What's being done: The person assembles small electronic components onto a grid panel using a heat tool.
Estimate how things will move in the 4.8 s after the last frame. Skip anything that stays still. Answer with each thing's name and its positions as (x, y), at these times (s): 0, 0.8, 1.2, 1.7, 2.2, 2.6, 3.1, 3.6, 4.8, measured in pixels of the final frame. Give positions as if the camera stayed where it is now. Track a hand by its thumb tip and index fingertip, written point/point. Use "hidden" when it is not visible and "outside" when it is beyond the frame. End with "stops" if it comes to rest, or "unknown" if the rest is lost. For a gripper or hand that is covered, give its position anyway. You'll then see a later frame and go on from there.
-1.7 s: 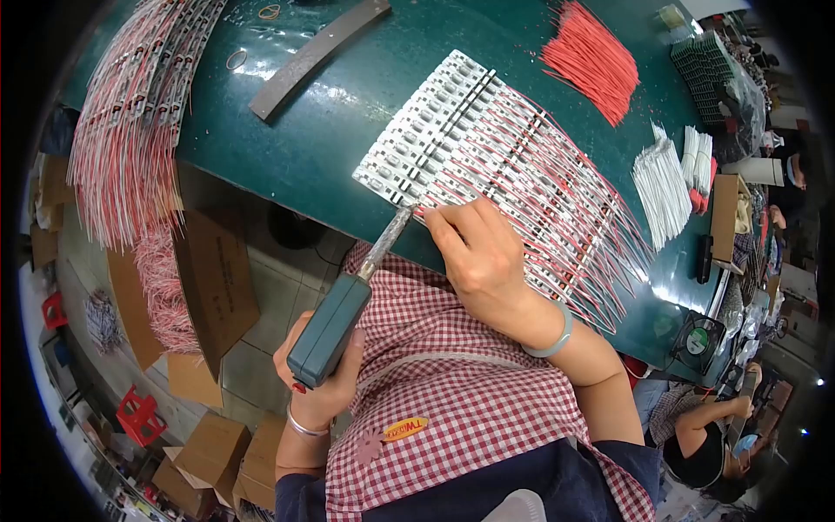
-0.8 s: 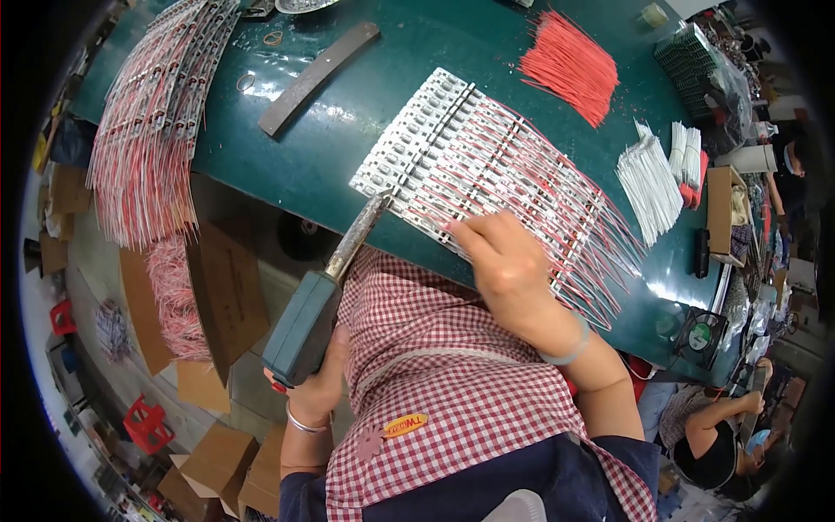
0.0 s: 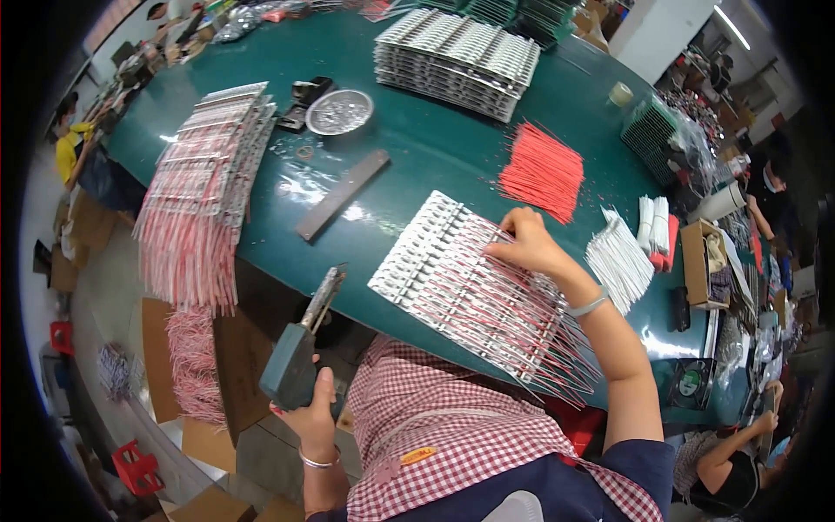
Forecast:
dark green soldering gun: (292, 361) (219, 452) (224, 422) (250, 384) (275, 374) (296, 333) (298, 291) (298, 291) (427, 317)
white grid panel with red and white wires: (470, 277) (221, 136) (204, 139) stops
white grid panel: (457, 44) (457, 44) (453, 39) (461, 160) (448, 254) (434, 252) (430, 260) stops
small bunch of red wires: hidden hidden hidden hidden hidden hidden (508, 183) (515, 182) (556, 283)
left hand: (323, 369)/(303, 352) (237, 436)/(222, 435) (249, 396)/(242, 390) (278, 372)/(263, 361) (312, 371)/(288, 355) (336, 341)/(313, 319) (329, 301)/(319, 285) (329, 300)/(310, 282) (447, 344)/(431, 305)
right hand: (486, 251)/(504, 230) (261, 90)/(266, 86) (370, 76)/(375, 54) (463, 204)/(439, 169) (418, 331)/(409, 284) (402, 320)/(392, 279) (518, 197)/(517, 192) (525, 187)/(521, 182) (537, 282)/(534, 265)

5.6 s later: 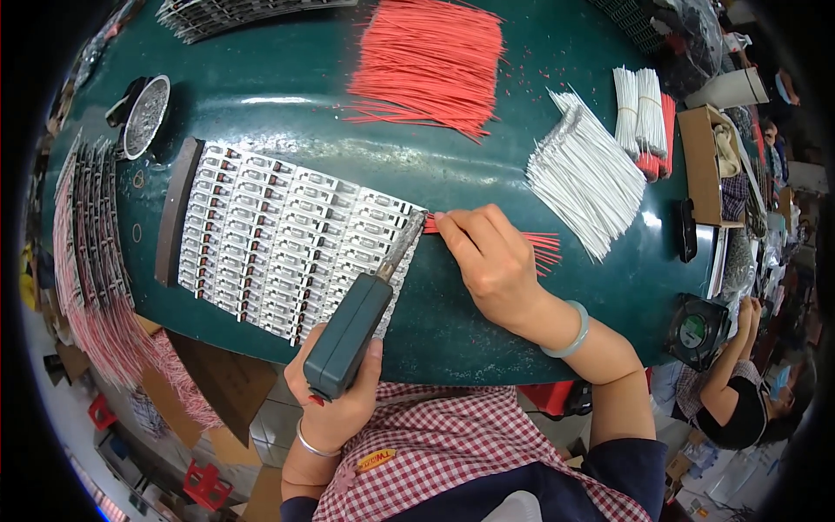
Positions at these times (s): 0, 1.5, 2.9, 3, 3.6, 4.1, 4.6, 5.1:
dark green soldering gun: (351, 330) (346, 346) (346, 358) (337, 363) (331, 374) (346, 370) (328, 382) (343, 378)
small bunch of red wires: (489, 236) (489, 243) (482, 256) (482, 256) (479, 265) (478, 265) (476, 266) (474, 277)
left hand: (375, 341)/(360, 330) (371, 362)/(359, 343) (367, 371)/(355, 354) (364, 373)/(350, 354) (361, 379)/(345, 361) (365, 381)/(356, 368) (360, 385)/(345, 368) (363, 387)/(354, 373)
right hand: (458, 243)/(443, 214) (451, 251)/(441, 226) (447, 261)/(435, 239) (447, 262)/(435, 239) (443, 276)/(435, 248) (445, 274)/(432, 249) (446, 272)/(431, 251) (442, 284)/(426, 260)

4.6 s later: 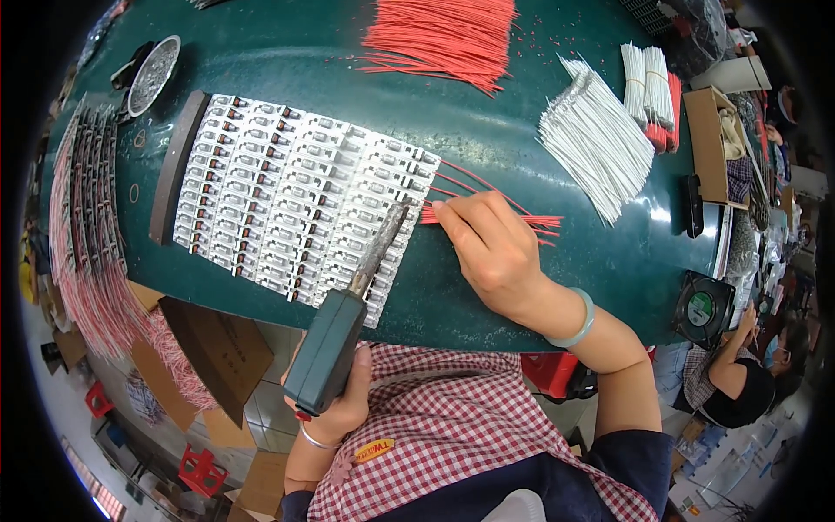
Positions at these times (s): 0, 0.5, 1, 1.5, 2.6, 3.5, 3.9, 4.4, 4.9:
dark green soldering gun: (327, 346) (343, 342) (331, 355) (337, 356) (346, 352) (333, 367) (344, 361) (339, 368) (330, 371)
small bunch of red wires: (489, 221) (487, 233) (486, 235) (481, 240) (480, 240) (476, 247) stops
left hand: (362, 350)/(347, 331) (365, 353)/(356, 337) (360, 359)/(343, 337) (363, 364)/(350, 347) (366, 362)/(358, 348) (360, 371)/(345, 353) (364, 371)/(356, 356) (363, 374)/(352, 358) (359, 371)/(342, 353)
right hand: (456, 228)/(443, 203) (453, 241)/(437, 212) (451, 239)/(437, 212) (445, 255)/(434, 225) (445, 250)/(431, 222) (442, 264)/(430, 233) (444, 256)/(429, 236) (444, 258)/(428, 236) (435, 250)/(423, 240)

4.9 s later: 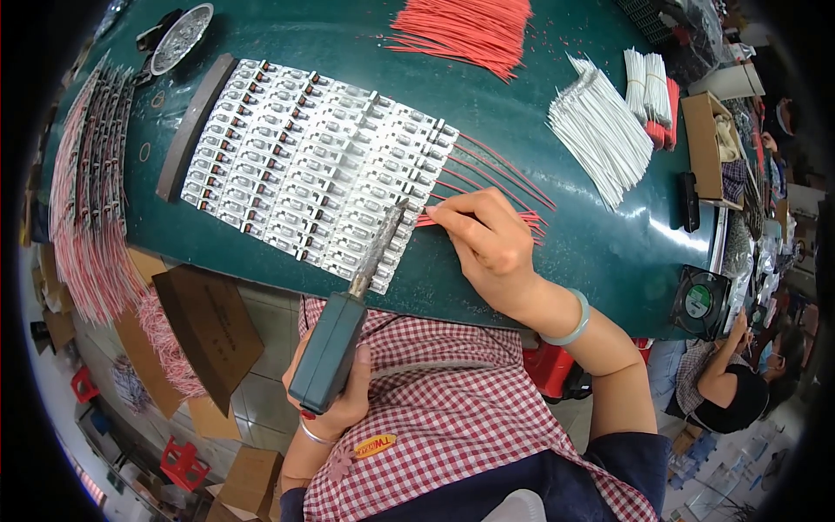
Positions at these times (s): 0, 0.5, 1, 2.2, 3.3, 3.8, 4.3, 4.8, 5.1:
dark green soldering gun: (330, 347) (333, 350) (347, 346) (341, 357) (330, 367) stops
small bunch of red wires: (483, 223) (477, 232) (478, 233) (476, 249) (475, 248) (470, 258) (470, 260) (466, 271) (464, 270)
left hand: (360, 349)/(345, 329) (361, 354)/(348, 335) (367, 352)/(359, 338) (360, 364)/(351, 348) (355, 370)/(343, 353) (358, 370)/(347, 353) (359, 371)/(348, 358) stops
right hand: (446, 225)/(437, 210) (444, 242)/(434, 222) (443, 242)/(434, 222) (447, 259)/(436, 231) (449, 256)/(434, 232) (442, 266)/(427, 240) (438, 266)/(425, 241) (439, 272)/(425, 250) (436, 275)/(422, 251)

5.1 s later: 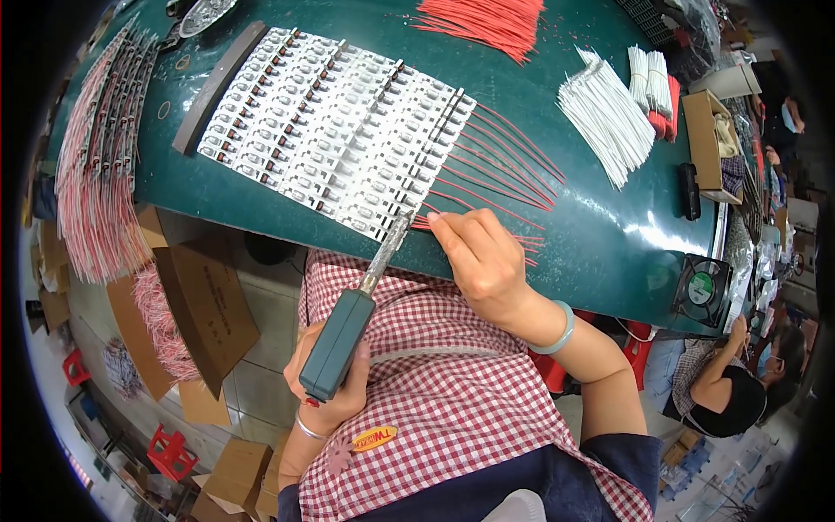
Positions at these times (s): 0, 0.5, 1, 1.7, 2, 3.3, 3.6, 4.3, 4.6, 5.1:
dark green soldering gun: (339, 339) (330, 346) (330, 349) (333, 353) (325, 359) (312, 368) (291, 361) (295, 344) (302, 340) (290, 349)
small bunch of red wires: (478, 236) (476, 234) (471, 243) (469, 241) (469, 241) (465, 247) (455, 244) (422, 225) stops
left hand: (359, 347)/(350, 331) (355, 352)/(345, 336) (353, 354)/(342, 337) (356, 355)/(345, 341) (350, 359)/(337, 342) (343, 365)/(323, 340) (332, 364)/(306, 336) (322, 346)/(306, 327) (325, 346)/(312, 331) (318, 346)/(303, 330)
right hand: (449, 242)/(437, 214) (446, 243)/(435, 213) (442, 248)/(430, 225) (439, 249)/(426, 224) (441, 249)/(426, 223) (434, 262)/(421, 237) (425, 256)/(406, 231) (376, 229)/(361, 209) stops

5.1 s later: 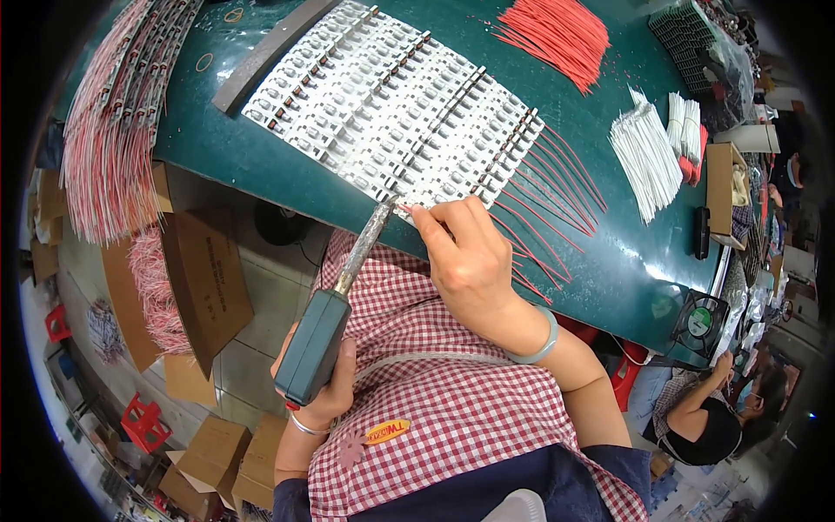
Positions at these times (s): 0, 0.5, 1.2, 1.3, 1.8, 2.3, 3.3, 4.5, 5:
dark green soldering gun: (314, 342) (322, 329) (310, 336) (305, 338) (285, 308) (288, 287) (307, 288) (380, 210) (373, 219)
small bunch of red wires: (461, 230) (465, 223) (462, 216) (462, 213) (538, 205) stops
small bunch of white wires: hidden hidden hidden hidden hidden (638, 146) (656, 153) (660, 139) (579, 139)
left hand: (345, 341)/(332, 323) (349, 334)/(337, 314) (348, 334)/(332, 309) (348, 336)/(327, 307) (325, 307)/(306, 280) (330, 289)/(310, 258) (351, 291)/(331, 257) (423, 250)/(402, 195) (415, 257)/(394, 205)
right hand: (426, 233)/(420, 207) (433, 217)/(432, 198) (437, 215)/(432, 193) (437, 214)/(431, 193) (583, 164)/(588, 151) (622, 151)/(623, 148) (615, 159)/(612, 155) (597, 171)/(594, 163) (573, 162)/(568, 149)

